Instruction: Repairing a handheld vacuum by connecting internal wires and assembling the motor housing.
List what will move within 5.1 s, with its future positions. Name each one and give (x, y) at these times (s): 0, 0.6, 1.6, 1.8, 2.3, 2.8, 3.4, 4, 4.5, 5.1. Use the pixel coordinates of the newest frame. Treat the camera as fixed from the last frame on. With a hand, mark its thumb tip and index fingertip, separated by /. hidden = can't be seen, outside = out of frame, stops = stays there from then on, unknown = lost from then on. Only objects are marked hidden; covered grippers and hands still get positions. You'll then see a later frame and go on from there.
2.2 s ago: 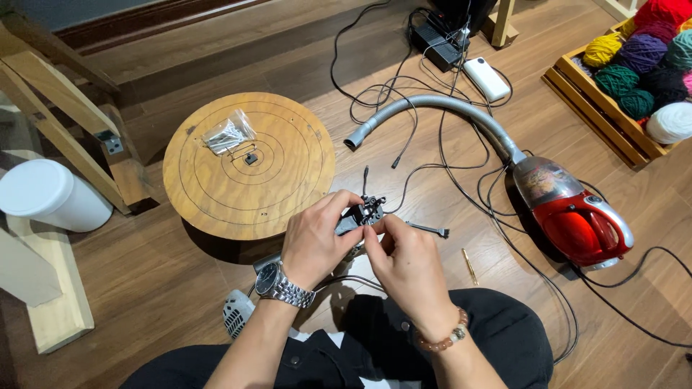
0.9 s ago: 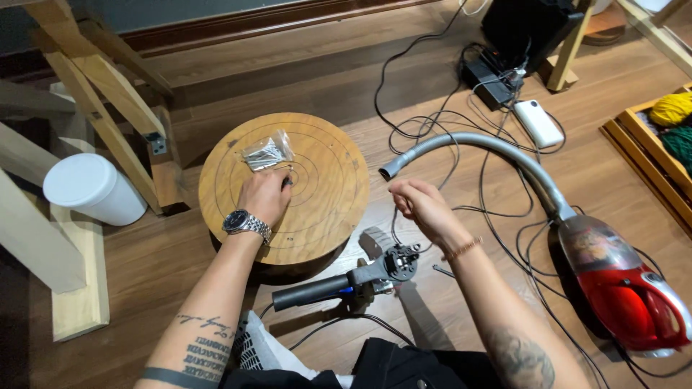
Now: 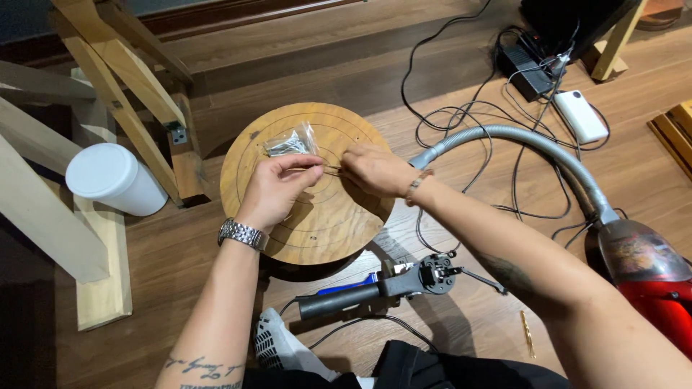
small black metal block: (331, 192) (386, 235) (438, 289) (436, 288) (437, 287) (446, 291) (455, 292) (457, 291) (465, 294) (464, 293)
pair of thin metal rods: (332, 170) (484, 243) (489, 297) (493, 300) (504, 311) (505, 309) (512, 312) stops
left hand: (320, 171)/(320, 157) (402, 247)/(401, 220) (444, 297)/(446, 275) (444, 296)/(445, 277) (441, 298)/(444, 274) (441, 300)/(455, 268) (451, 302)/(447, 277) (453, 300)/(448, 274) (450, 295)/(451, 285) (446, 294)/(448, 288)
right hand: (344, 176)/(348, 169) (476, 227)/(470, 227) (479, 272)/(474, 272) (483, 283)/(472, 267) (463, 307)/(454, 284) (467, 302)/(460, 285) (475, 307)/(458, 283) stops

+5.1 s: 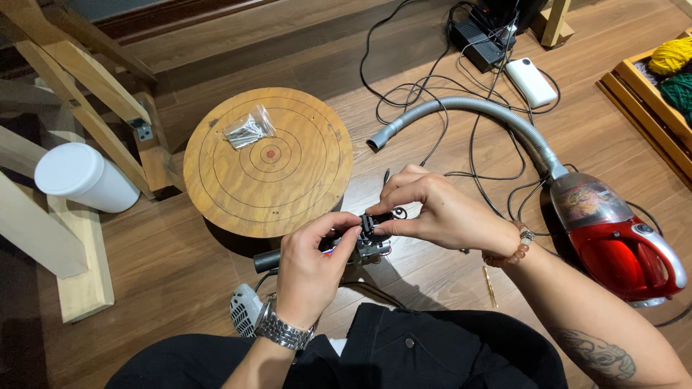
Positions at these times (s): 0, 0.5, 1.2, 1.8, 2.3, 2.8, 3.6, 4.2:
left hand: (356, 229)/(359, 224) (356, 231)/(356, 207) (356, 232)/(357, 209) (356, 232)/(352, 195) (358, 233)/(348, 193) stops

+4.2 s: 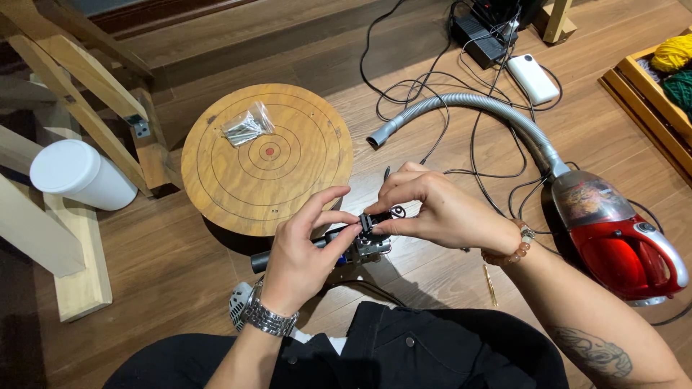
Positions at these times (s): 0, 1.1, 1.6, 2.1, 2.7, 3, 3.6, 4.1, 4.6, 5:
left hand: (356, 230)/(350, 188) (357, 230)/(351, 190) (362, 237)/(361, 212) (361, 230)/(358, 221) (356, 233)/(359, 222) (357, 231)/(355, 226) (354, 228)/(354, 228) (357, 231)/(355, 226) (363, 237)/(361, 216) (363, 237)/(361, 216)

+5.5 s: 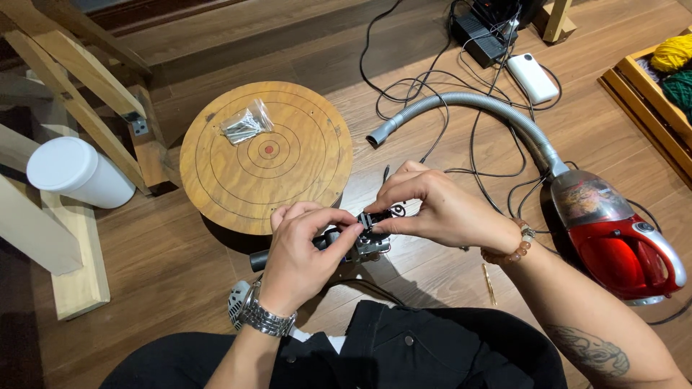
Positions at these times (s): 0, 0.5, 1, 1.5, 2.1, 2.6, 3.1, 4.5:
left hand: (359, 232)/(355, 226) (356, 229)/(357, 224) (362, 235)/(360, 215) (364, 236)/(360, 215) (368, 234)/(363, 209) (366, 234)/(357, 214) (360, 226)/(360, 222) (355, 226)/(356, 223)

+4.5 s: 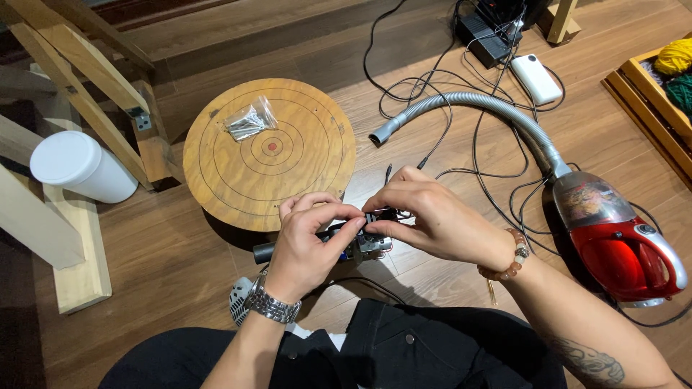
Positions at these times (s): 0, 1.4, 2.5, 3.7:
left hand: (360, 223)/(361, 220) (358, 225)/(358, 224) (359, 223)/(359, 220) (337, 247)/(317, 242)
right hand: (371, 232)/(369, 218) (371, 235)/(365, 218) (374, 234)/(364, 216) (442, 202)/(438, 178)

